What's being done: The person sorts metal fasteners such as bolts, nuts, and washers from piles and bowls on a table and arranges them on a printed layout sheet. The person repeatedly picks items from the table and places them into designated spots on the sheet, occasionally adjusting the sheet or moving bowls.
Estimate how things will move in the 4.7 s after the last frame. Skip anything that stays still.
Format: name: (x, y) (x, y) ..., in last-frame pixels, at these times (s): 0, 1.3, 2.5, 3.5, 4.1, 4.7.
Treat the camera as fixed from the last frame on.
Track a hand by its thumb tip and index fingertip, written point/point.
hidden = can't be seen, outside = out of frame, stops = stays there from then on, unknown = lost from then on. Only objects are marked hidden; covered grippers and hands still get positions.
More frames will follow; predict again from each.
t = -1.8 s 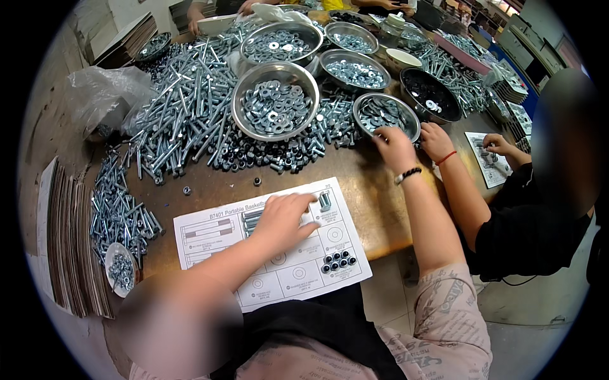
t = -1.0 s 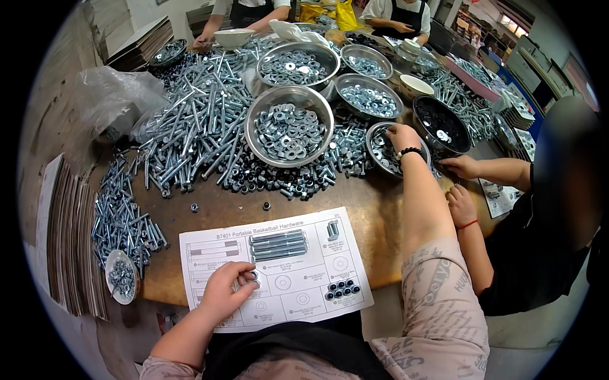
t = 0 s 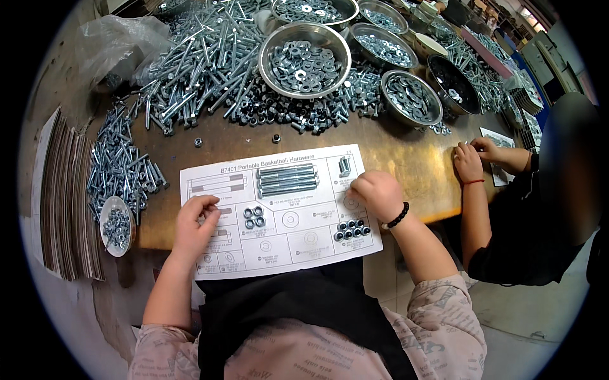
long hex bolt: hidden hidden hidden (164, 177) (166, 231) (203, 205)
long hex bolt: hidden hidden hidden hidden (165, 174) (219, 230)
left hand: (216, 214)/(215, 202) (121, 211)/(117, 206) (210, 260)/(208, 244) (156, 169)/(158, 168) (160, 234)/(156, 228) (191, 209)/(188, 201)
right hand: (350, 194)/(358, 190) (368, 196)/(363, 177) (354, 189)/(351, 177) (255, 199)/(254, 191) (177, 188)/(176, 186) (244, 234)/(235, 232)

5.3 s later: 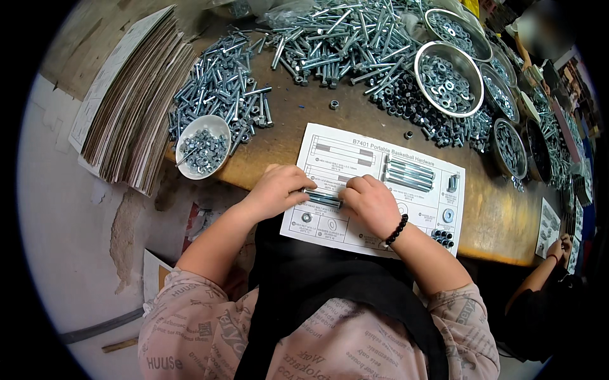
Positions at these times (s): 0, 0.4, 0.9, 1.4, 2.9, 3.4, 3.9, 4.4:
small stack of washers: hidden hidden hidden hidden hidden (463, 87) (457, 83) (447, 86)
left hand: (305, 200)/(311, 188) (306, 204)/(311, 191) (307, 188)/(309, 173) (320, 209)/(323, 194) (295, 169)/(295, 160) stops
right hand: (347, 211)/(343, 197) (398, 168)/(401, 153) (437, 170)/(438, 160) (444, 176)/(446, 167) (460, 108)/(462, 93) (468, 89)/(466, 89) (456, 91)/(459, 89) (447, 93)/(450, 88)

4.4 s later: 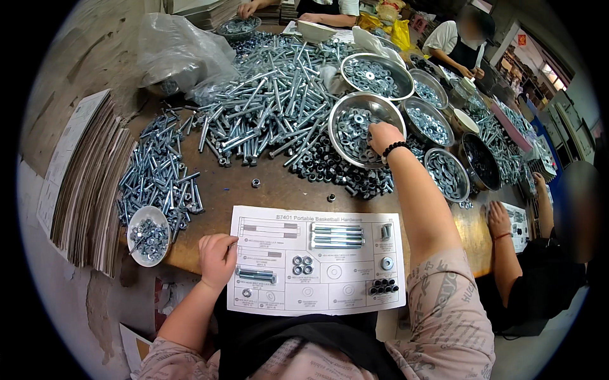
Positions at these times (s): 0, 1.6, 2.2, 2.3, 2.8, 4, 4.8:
small stack of washers: (370, 133) (335, 253) (332, 259) (329, 256) (329, 266) (341, 282) (489, 276)
right hand: (371, 140)/(373, 134) (350, 227)/(323, 220) (352, 241)/(327, 229) (353, 242)/(326, 230) (331, 282)/(323, 261) (409, 273)/(407, 263) (404, 296)/(407, 283)

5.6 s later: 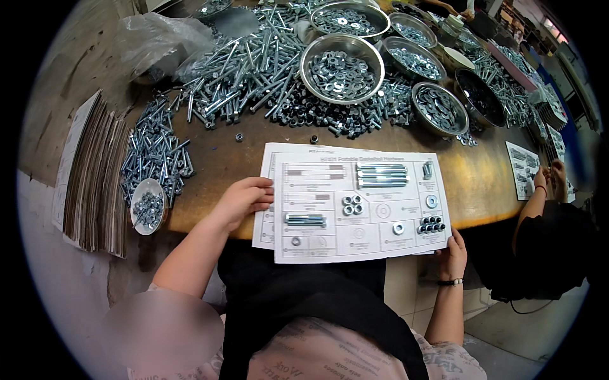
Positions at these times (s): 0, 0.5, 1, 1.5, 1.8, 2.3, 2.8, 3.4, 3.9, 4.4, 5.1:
printed layout sheet: (360, 206) (427, 210) (465, 209) (473, 204) stops
printed layout sheet: (266, 195) (266, 195) (266, 195) (266, 195) (266, 195) (338, 197) (317, 207) stops
left hand: (262, 191)/(271, 184) (353, 190)/(358, 181) (413, 200)/(413, 186) (319, 187)/(314, 158) (272, 177)/(263, 164) (255, 190)/(254, 177) (244, 200)/(236, 175) (337, 142)/(335, 135) (332, 154)/(329, 148) (332, 178)/(329, 173) (329, 180)/(330, 171)
right hand: (451, 236)/(448, 226) (482, 238)/(478, 230) (482, 233)/(477, 222) (492, 228)/(487, 218) (493, 243)/(492, 240) (468, 217)/(474, 207) (380, 170)/(380, 160) (357, 132)/(356, 131) (342, 129)/(341, 129) (342, 131)/(345, 132) (384, 164)/(384, 163)

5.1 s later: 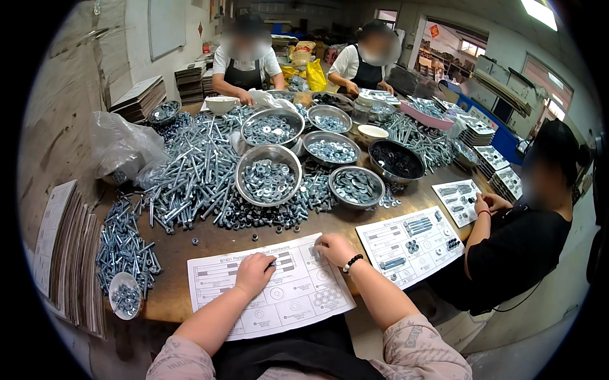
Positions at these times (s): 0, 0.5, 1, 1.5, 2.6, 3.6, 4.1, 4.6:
short hex bolt: (271, 263) (299, 259) (309, 251) stops
pair of black lock nuts: hidden hidden hidden hidden (264, 233) (319, 295) (322, 300) (322, 300)
pair of black lock nuts: hidden hidden hidden hidden (270, 233) (336, 293) stops
left hand: (274, 268)/(273, 261) (298, 262)/(299, 255) (310, 259)/(309, 248) (303, 255)/(299, 242) (265, 239)/(264, 229) (313, 299)/(316, 293) (313, 297)/(319, 291) (235, 233)/(232, 218)
right hand: (317, 246)/(318, 245) (322, 250)/(322, 247) (319, 243)/(317, 240) (322, 240)/(321, 235) (274, 237)/(273, 234) (340, 300)/(335, 292) (340, 297)/(336, 286) (304, 257)/(301, 250)

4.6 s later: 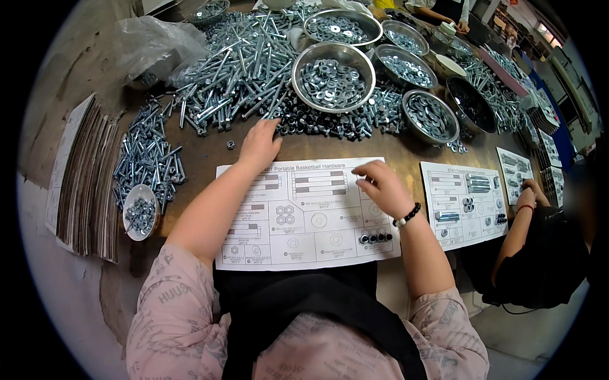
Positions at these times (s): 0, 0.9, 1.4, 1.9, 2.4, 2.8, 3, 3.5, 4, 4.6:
pair of black lock nuts: hidden (292, 146) (288, 143) (321, 171) (369, 226) (369, 231) stops
black lock nut: hidden (309, 145) (303, 143) (383, 198) (384, 225) stops
left hand: (280, 140)/(279, 122) (294, 157)/(293, 139) (288, 152)/(287, 142) (322, 176)/(322, 167) (361, 225)/(371, 220) (355, 220)/(367, 216) (319, 187)/(326, 180) (281, 180)/(285, 174) stops
right hand: (359, 182)/(357, 173) (312, 156)/(315, 143) (309, 150)/(309, 143) (378, 206)/(378, 197) (388, 225)/(383, 220) (392, 223)/(388, 217) (411, 190)/(408, 184) (424, 118)/(423, 112) (418, 114)/(420, 109) (422, 102)/(423, 104)

